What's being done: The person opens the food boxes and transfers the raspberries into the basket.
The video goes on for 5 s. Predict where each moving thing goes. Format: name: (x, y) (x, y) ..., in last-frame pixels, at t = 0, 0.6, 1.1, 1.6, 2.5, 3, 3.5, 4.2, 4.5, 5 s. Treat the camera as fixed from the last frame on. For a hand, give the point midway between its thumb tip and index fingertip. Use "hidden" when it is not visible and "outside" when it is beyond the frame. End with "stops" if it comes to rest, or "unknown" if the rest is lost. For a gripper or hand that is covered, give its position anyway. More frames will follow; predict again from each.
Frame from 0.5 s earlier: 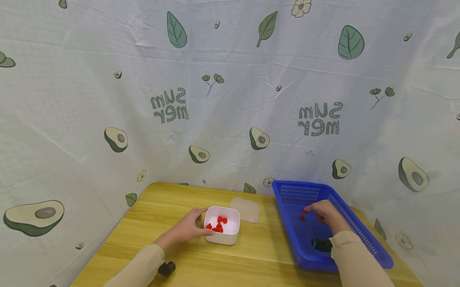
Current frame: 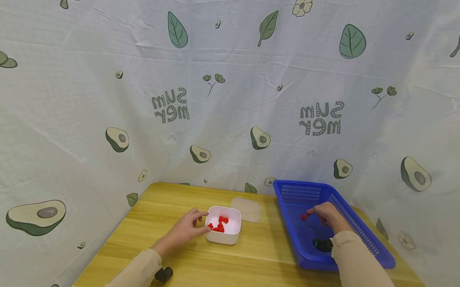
red raspberry: (308, 214) (309, 226) stops
right hand: (325, 215) (328, 220) (313, 206) (284, 189) (250, 199) (240, 206) (232, 212) (231, 220) stops

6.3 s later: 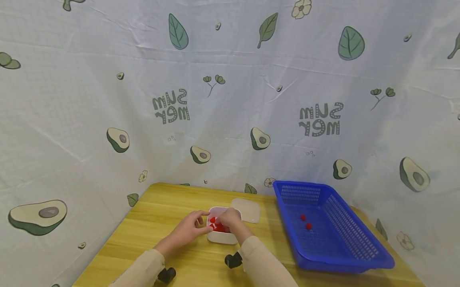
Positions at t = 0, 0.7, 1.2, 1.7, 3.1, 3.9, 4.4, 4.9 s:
red raspberry: hidden hidden (217, 220) (221, 213) (266, 193) (291, 199) (301, 209) (303, 213)
right hand: (226, 223) (225, 223) (225, 222) (228, 213) (274, 192) (304, 201) (315, 211) (317, 214)

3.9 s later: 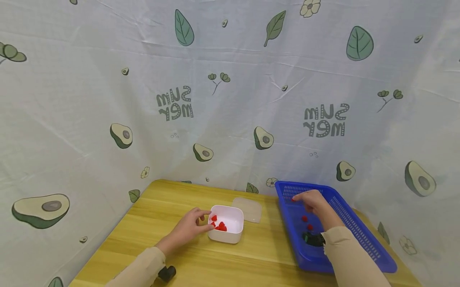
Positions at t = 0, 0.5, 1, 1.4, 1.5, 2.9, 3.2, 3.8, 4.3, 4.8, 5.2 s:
red raspberry: (294, 200) (303, 211) (305, 215) (307, 224) stops
right hand: (307, 202) (318, 213) (320, 215) (302, 205) (299, 202) (245, 201) (238, 206) (228, 215) (226, 220) (227, 223) (229, 225)

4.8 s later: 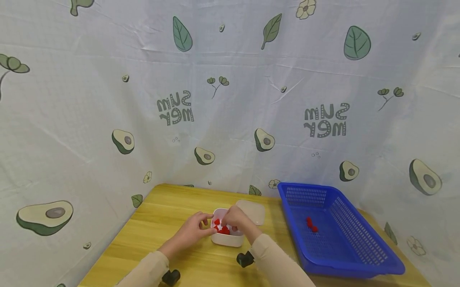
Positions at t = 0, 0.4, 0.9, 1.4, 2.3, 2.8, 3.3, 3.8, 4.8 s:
red raspberry: hidden hidden hidden (222, 224) (236, 207) (251, 199) (272, 196) (288, 197) (306, 209)
right hand: (230, 226) (231, 229) (231, 228) (229, 226) (244, 208) (260, 199) (285, 196) (303, 197) (321, 210)

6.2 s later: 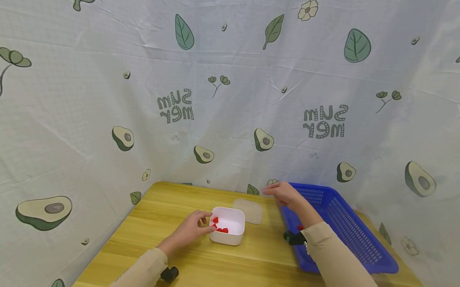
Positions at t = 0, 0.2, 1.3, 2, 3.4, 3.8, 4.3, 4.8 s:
right hand: (272, 193) (264, 195) (239, 215) (238, 229) (228, 231) (226, 231) (232, 227) (232, 224)

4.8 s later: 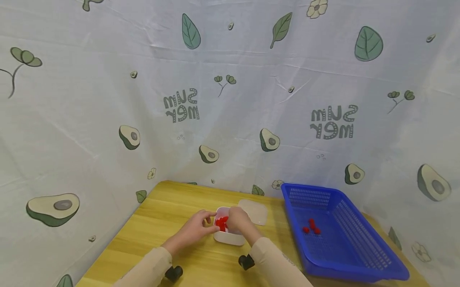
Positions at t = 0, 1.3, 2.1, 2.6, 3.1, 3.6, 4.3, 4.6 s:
red raspberry: hidden (224, 219) (223, 218) (233, 207) (252, 197) (269, 193) (293, 197) (299, 201)
right hand: (237, 225) (234, 225) (231, 221) (240, 210) (259, 200) (277, 196) (302, 199) (310, 205)

